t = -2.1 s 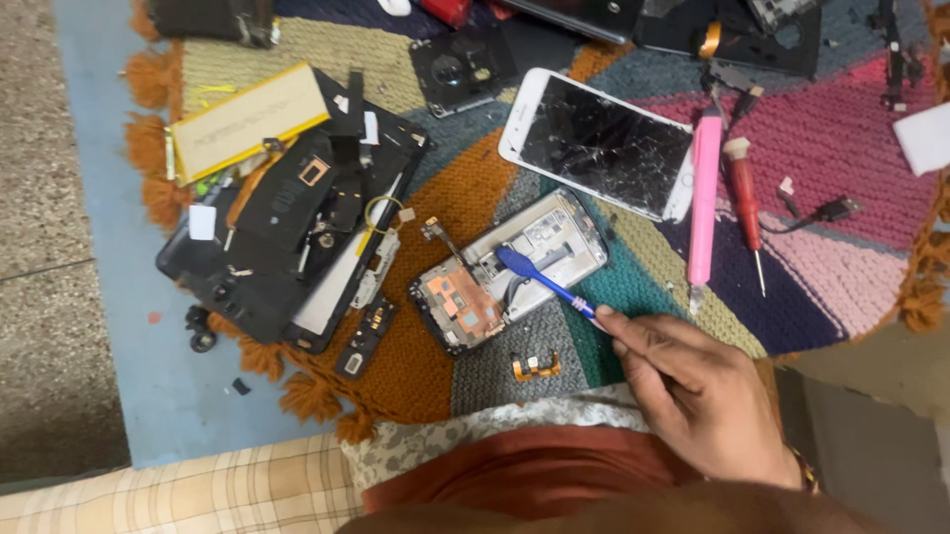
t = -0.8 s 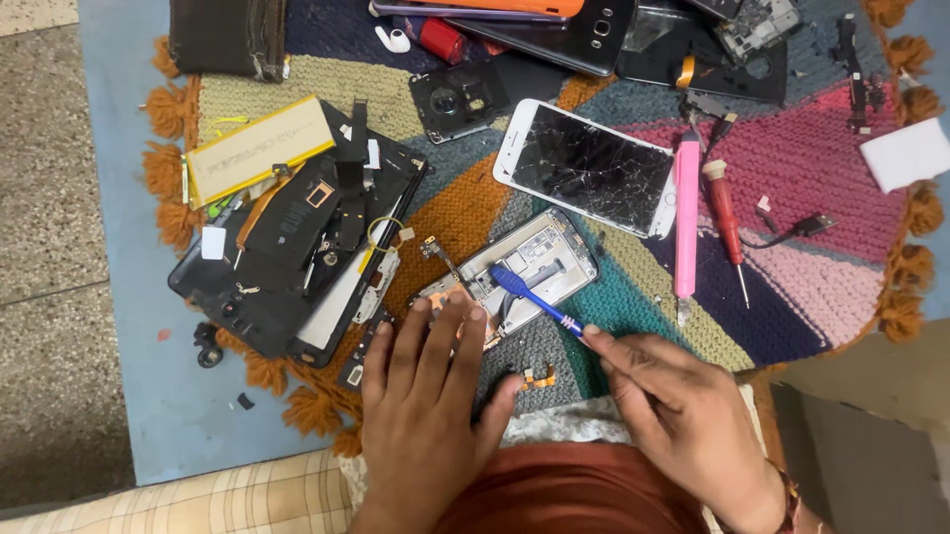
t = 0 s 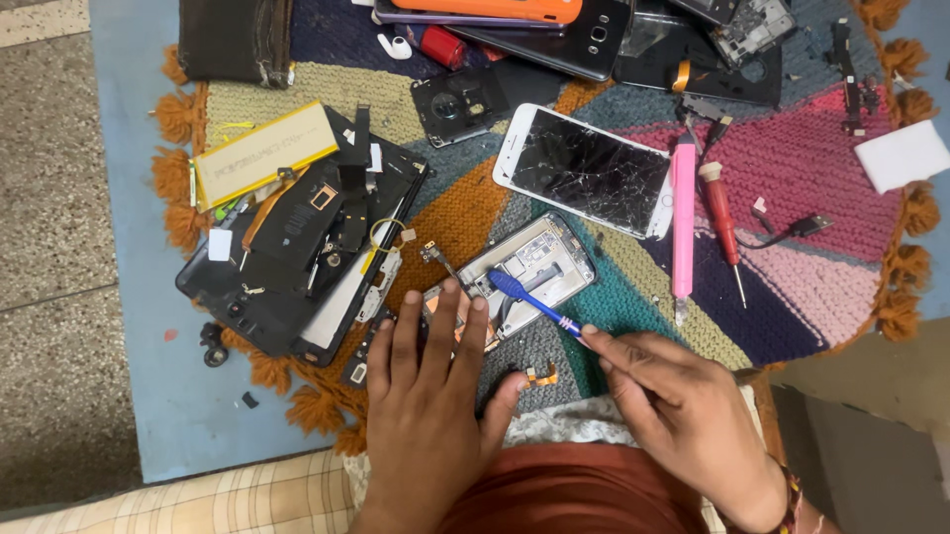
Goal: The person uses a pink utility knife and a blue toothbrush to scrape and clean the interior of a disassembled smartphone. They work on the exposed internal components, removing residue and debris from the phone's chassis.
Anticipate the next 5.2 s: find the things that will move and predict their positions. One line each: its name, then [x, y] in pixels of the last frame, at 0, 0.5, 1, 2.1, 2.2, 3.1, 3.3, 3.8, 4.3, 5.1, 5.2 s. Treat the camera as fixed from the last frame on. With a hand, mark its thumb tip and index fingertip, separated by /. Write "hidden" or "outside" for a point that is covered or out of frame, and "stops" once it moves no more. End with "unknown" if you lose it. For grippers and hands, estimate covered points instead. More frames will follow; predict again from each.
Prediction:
blue toothbrush: [566, 322] [593, 302] [575, 316] [597, 289] [570, 315] [582, 302] [594, 293] [570, 321] [594, 294] [568, 323] [584, 304]
right hand: [615, 376]/[590, 336] [636, 361]/[615, 322] [627, 366]/[604, 326] [635, 354]/[615, 316] [628, 368]/[604, 330] [631, 360]/[606, 316] [634, 358]/[610, 319] [631, 372]/[603, 328] [636, 365]/[610, 317] [629, 371]/[599, 329] [632, 364]/[606, 324]

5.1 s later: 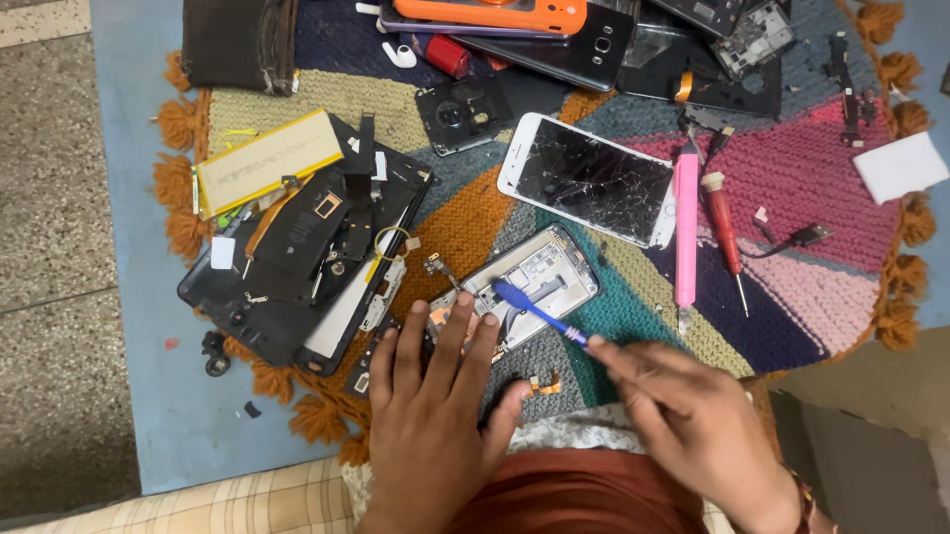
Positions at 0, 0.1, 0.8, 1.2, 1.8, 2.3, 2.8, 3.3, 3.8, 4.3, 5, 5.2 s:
blue toothbrush: [572, 332] [588, 313] [588, 310] [574, 331] [588, 319] [581, 324] [595, 318] [569, 340] [571, 327] [560, 340] [566, 333] [556, 343]
left hand: [523, 385]/[488, 319] [522, 386]/[487, 320] [520, 385]/[490, 325] [520, 384]/[495, 322] [516, 386]/[494, 333] [504, 388]/[507, 333] [511, 385]/[498, 338] stops
right hand: [633, 380]/[604, 338] [636, 373]/[610, 333] [631, 367]/[605, 324] [631, 376]/[604, 336] [637, 374]/[611, 339] [633, 379]/[606, 340] [640, 374]/[618, 335] [628, 388]/[599, 347] [619, 380]/[592, 340] [614, 388]/[586, 347] stops

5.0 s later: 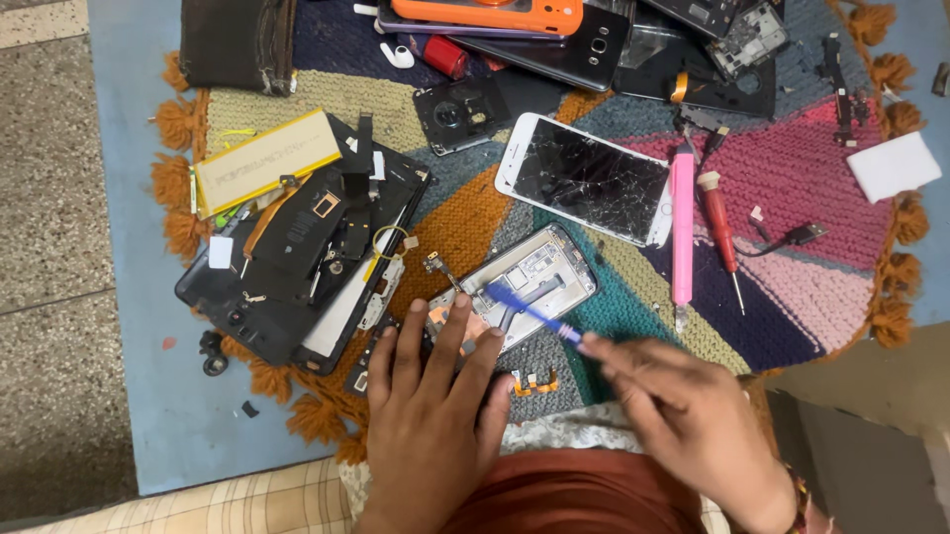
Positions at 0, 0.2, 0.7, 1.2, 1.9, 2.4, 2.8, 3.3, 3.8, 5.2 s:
blue toothbrush: [566, 331] [555, 341] [571, 324] [561, 337] [550, 337] [534, 327] [566, 308] [591, 291] [588, 297] [615, 294]
right hand: [615, 384]/[586, 343] [611, 387]/[583, 348] [614, 376]/[591, 336] [612, 386]/[583, 345] [606, 388]/[572, 345] [586, 378]/[556, 336] [610, 363]/[587, 321] [625, 351]/[610, 308] [629, 358]/[613, 313] [652, 357]/[636, 311]

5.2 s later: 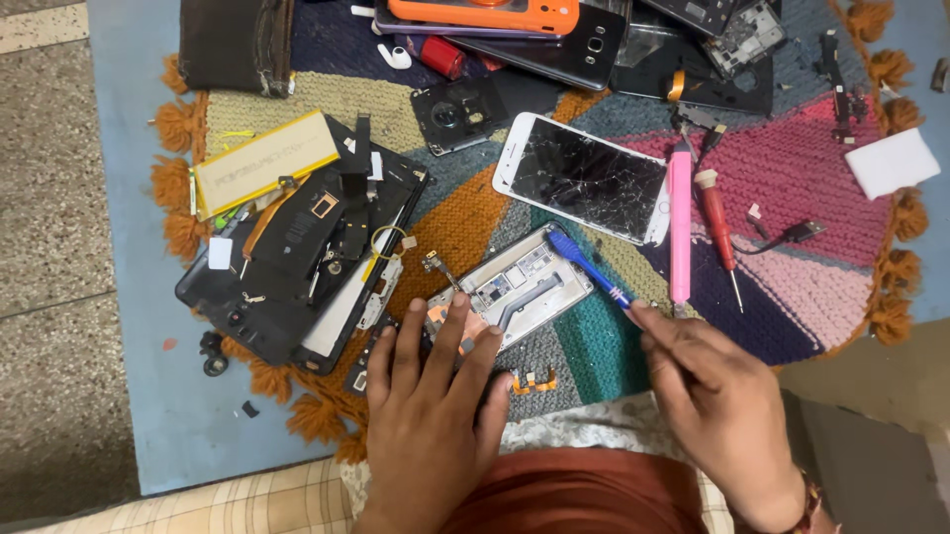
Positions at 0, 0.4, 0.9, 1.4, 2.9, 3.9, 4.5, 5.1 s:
blue toothbrush: [613, 292] [558, 337] [569, 326] [585, 307] [562, 330] [579, 320] [588, 313] [587, 317]
right hand: [651, 356]/[635, 310] [612, 394]/[586, 357] [617, 381]/[591, 338] [624, 367]/[607, 322] [611, 384]/[589, 348] [627, 373]/[605, 327] [634, 368]/[614, 325] [636, 372]/[614, 327]

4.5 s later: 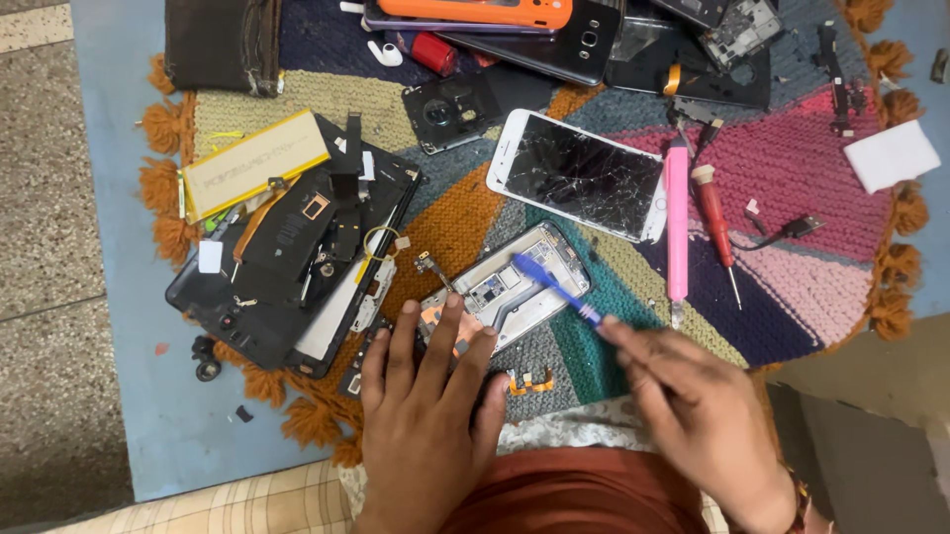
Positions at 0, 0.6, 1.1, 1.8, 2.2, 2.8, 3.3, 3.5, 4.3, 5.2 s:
blue toothbrush: [585, 310] [583, 314] [582, 315] [596, 305] [563, 336] [569, 328] [562, 328] [577, 314] [583, 309] [586, 319]
right hand: [632, 366]/[611, 323] [633, 369]/[611, 324] [635, 370]/[612, 327] [635, 364]/[618, 321] [611, 390]/[584, 351] [613, 383]/[589, 346] [613, 382]/[587, 339] [620, 374]/[595, 334] [628, 369]/[605, 327] [629, 373]/[608, 339]

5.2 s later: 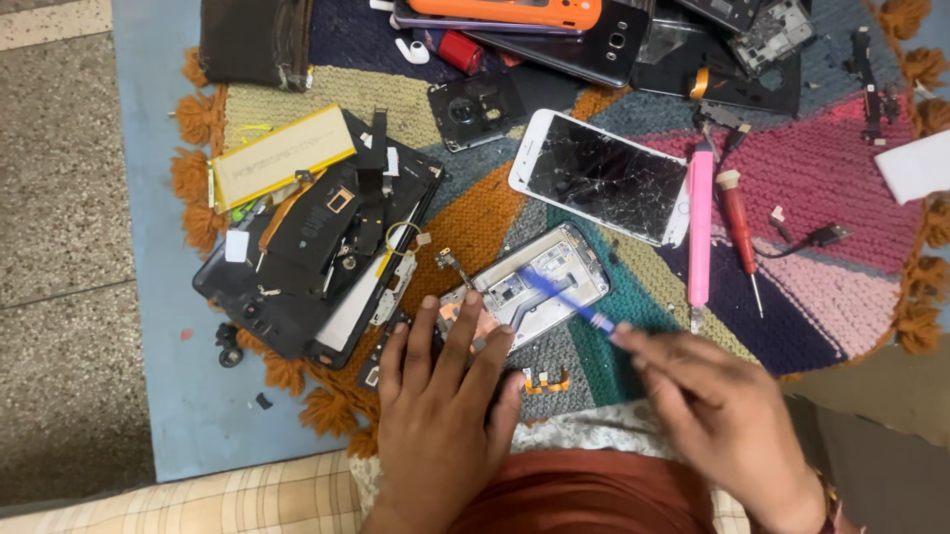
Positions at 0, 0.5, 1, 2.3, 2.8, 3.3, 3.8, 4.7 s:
blue toothbrush: [598, 319] [582, 331] [601, 309] [560, 334] [562, 334] [560, 336] [557, 334] [527, 313]
right hand: [641, 375]/[620, 339] [634, 380]/[610, 339] [639, 365]/[618, 328] [608, 384]/[583, 342] [612, 383]/[586, 343] [612, 384]/[582, 344] [607, 381]/[579, 340] [584, 368]/[547, 323]

